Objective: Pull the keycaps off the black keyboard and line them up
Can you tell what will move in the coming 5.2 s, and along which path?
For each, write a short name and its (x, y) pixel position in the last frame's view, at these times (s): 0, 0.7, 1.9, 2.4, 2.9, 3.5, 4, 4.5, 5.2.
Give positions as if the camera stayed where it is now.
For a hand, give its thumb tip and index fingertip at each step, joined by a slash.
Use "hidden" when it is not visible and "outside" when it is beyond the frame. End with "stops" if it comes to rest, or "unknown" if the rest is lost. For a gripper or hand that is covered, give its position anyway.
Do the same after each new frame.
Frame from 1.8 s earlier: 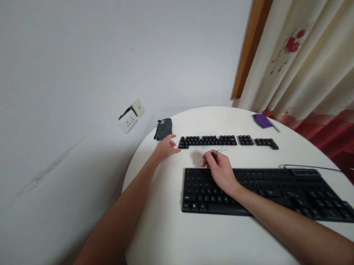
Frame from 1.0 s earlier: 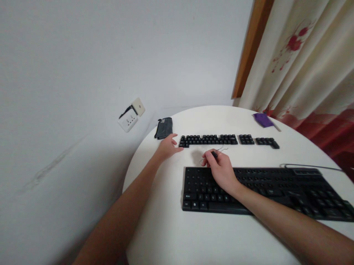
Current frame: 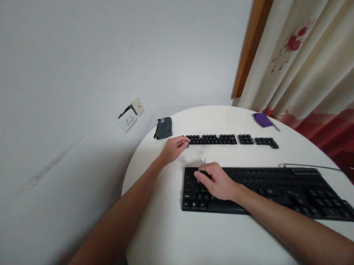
wire keycap puller with black handle: (203, 173) (201, 184) (215, 153) stops
black keycap: hidden hidden (199, 157) (201, 157) (201, 157) (200, 152) (194, 147) (192, 148) (191, 146)
left hand: (188, 144)/(190, 142) (188, 144)/(191, 143) (201, 161)/(203, 156) (203, 160)/(205, 156) (202, 160)/(206, 156) (201, 155)/(200, 151) (194, 148)/(194, 146) (193, 151)/(194, 146) (191, 148)/(190, 135)
right hand: (195, 172)/(203, 187) (193, 188)/(203, 198) (208, 149)/(202, 153) (210, 146)/(202, 147) (209, 147)/(202, 149) (209, 147)/(202, 150) (209, 148)/(202, 152) stops

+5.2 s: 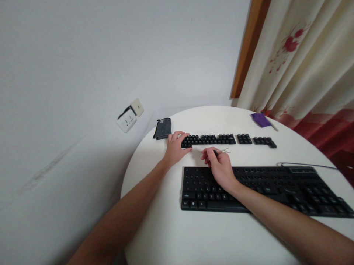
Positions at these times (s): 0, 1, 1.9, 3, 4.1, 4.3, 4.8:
wire keycap puller with black handle: (215, 152) (215, 153) (215, 153) (211, 178) (221, 158) (221, 158) (224, 156)
black keycap: (208, 188) (208, 188) (208, 188) hidden (207, 164) (207, 164) (212, 166)
left hand: (190, 148)/(190, 135) (189, 148)/(188, 134) (182, 138)/(182, 132) (182, 139)/(185, 135) (208, 169)/(210, 160) (208, 170)/(212, 161) (211, 168)/(217, 165)
right hand: (208, 148)/(201, 154) (208, 148)/(201, 155) (208, 148)/(201, 154) (207, 183)/(208, 188) (216, 159)/(214, 169) (215, 159)/(214, 167) (218, 157)/(216, 165)

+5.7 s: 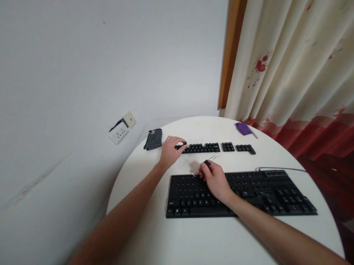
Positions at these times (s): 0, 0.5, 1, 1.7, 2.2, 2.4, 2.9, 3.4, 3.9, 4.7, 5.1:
wire keycap puller with black handle: (207, 163) (207, 164) (207, 165) (206, 165) (206, 165) (206, 165) (206, 166) (202, 175) (200, 184) (205, 165) (211, 160)
black keycap: (185, 144) (183, 156) stops
black keycap: (198, 195) (198, 195) (198, 195) (198, 195) (198, 195) (198, 195) (198, 195) (198, 195) (197, 188) (196, 178) (199, 167)
left hand: (186, 146)/(186, 144) (185, 159)/(184, 157) (183, 159)/(184, 146) (181, 158)/(182, 145) (180, 158)/(182, 144) (180, 158)/(182, 144) (191, 180)/(192, 178) (191, 180)/(192, 178) (191, 180)/(192, 178) (195, 167)/(197, 169) (201, 171)/(202, 165)
right hand: (201, 164)/(199, 174) (201, 164)/(198, 173) (201, 164)/(198, 173) (201, 164)/(198, 174) (200, 165)/(198, 174) (200, 164)/(198, 174) (200, 166)/(199, 176) (196, 177)/(200, 187) (196, 190)/(203, 197) (199, 167)/(200, 176) (205, 160)/(204, 167)

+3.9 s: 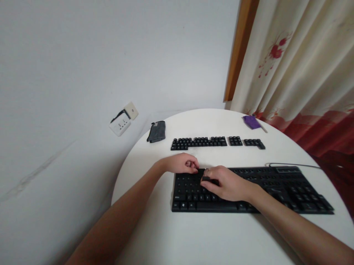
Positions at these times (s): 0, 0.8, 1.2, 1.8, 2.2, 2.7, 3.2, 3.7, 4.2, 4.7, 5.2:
wire keycap puller with black handle: (207, 177) (213, 159) (219, 153) stops
black keycap: (204, 183) (203, 172) (206, 160) (207, 160) (208, 161) (206, 159) (192, 151) (191, 150) stops
left hand: (197, 173)/(198, 171) (201, 160)/(203, 162) (208, 164)/(209, 158) (208, 163)/(212, 160) (207, 164)/(212, 163) (207, 161)/(210, 160) (194, 154)/(193, 152) (192, 152)/(193, 143) (190, 150)/(191, 140) (189, 152)/(191, 140) (188, 151)/(189, 137)
right hand: (203, 184)/(210, 191) (207, 160)/(207, 170) (213, 153)/(211, 160) stops

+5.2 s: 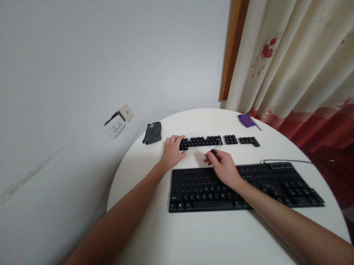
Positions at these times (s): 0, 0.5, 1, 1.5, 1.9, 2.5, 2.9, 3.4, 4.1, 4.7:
wire keycap puller with black handle: (213, 152) (212, 154) (211, 172) (208, 174) (210, 163) (215, 153) stops
black keycap: (206, 188) (206, 188) (206, 188) (206, 185) (206, 182) (203, 160) (204, 159) (204, 160) (194, 147) (193, 152)
left hand: (184, 151)/(185, 137) (192, 153)/(197, 149) (200, 186)/(203, 181) (200, 186)/(200, 181) (201, 188)/(202, 178) (203, 164)/(205, 158) (204, 162)/(205, 158) (205, 163)/(208, 160) (195, 149)/(197, 146) (195, 154)/(196, 152)
right hand: (207, 152)/(205, 160) (206, 155)/(206, 162) (207, 179)/(217, 188) (205, 180)/(209, 189) (203, 166)/(206, 179) (208, 153)/(203, 156) (207, 152)/(202, 156) (208, 153)/(206, 159) stops

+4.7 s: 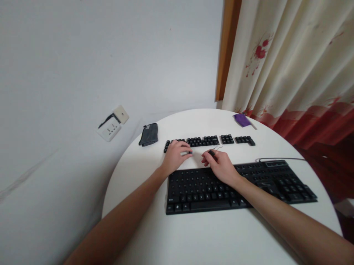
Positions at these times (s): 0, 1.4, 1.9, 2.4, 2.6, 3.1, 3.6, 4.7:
wire keycap puller with black handle: (211, 153) (211, 153) (211, 153) (211, 153) (211, 153) (217, 149) (214, 171) (215, 154)
black keycap: (209, 188) (209, 188) (209, 188) (209, 188) (209, 188) (209, 188) hidden (201, 163)
left hand: (192, 155)/(193, 152) (186, 151)/(185, 140) (184, 151)/(183, 140) (185, 151)/(182, 137) (185, 151)/(181, 135) (202, 175)/(202, 174) (204, 188)/(203, 183) (206, 169)/(205, 163)
right hand: (204, 153)/(202, 160) (204, 154)/(202, 160) (204, 153)/(202, 160) (204, 154)/(202, 161) (204, 154)/(202, 160) (209, 151)/(208, 156) (209, 181)/(208, 187) (207, 155)/(209, 165)

